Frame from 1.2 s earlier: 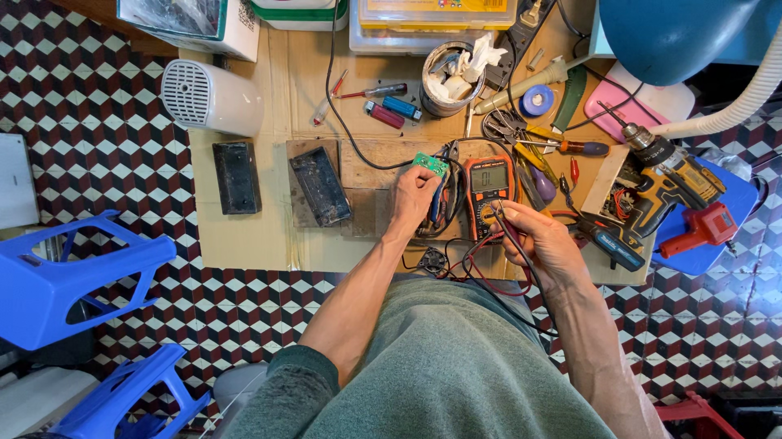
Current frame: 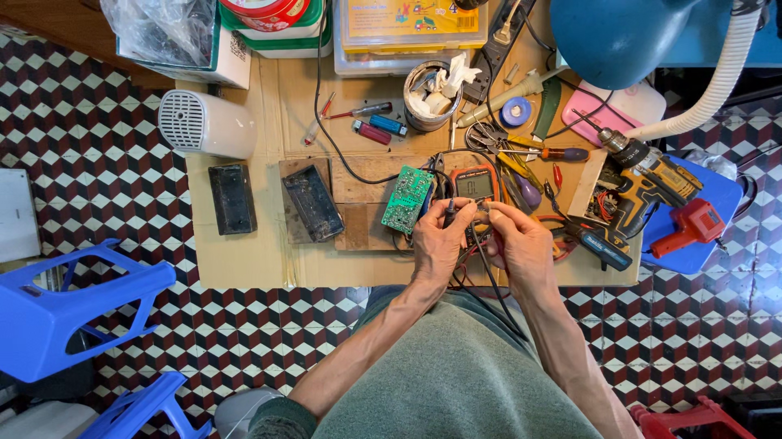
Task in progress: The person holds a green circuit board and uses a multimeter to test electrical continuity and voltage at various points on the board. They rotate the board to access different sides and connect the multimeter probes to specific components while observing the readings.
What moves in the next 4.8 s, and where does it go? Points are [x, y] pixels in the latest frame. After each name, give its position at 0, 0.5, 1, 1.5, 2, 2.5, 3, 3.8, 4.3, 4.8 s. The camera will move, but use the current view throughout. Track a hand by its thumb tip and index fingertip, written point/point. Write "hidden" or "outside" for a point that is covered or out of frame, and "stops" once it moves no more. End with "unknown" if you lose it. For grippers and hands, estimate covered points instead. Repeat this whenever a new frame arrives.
red and black multimeter probes: [475, 232] [473, 229] [490, 228] [495, 240] stops
left hand: [474, 207]/[472, 204] [472, 210]/[471, 207] [466, 213]/[459, 209] [422, 189]/[418, 187] [422, 187]/[417, 185] [424, 185]/[418, 185] [425, 184]/[416, 185] [425, 184]/[423, 189] stops
right hand: [495, 213]/[486, 203] [484, 212]/[476, 199] [492, 216]/[483, 208] [496, 225]/[488, 217] stops

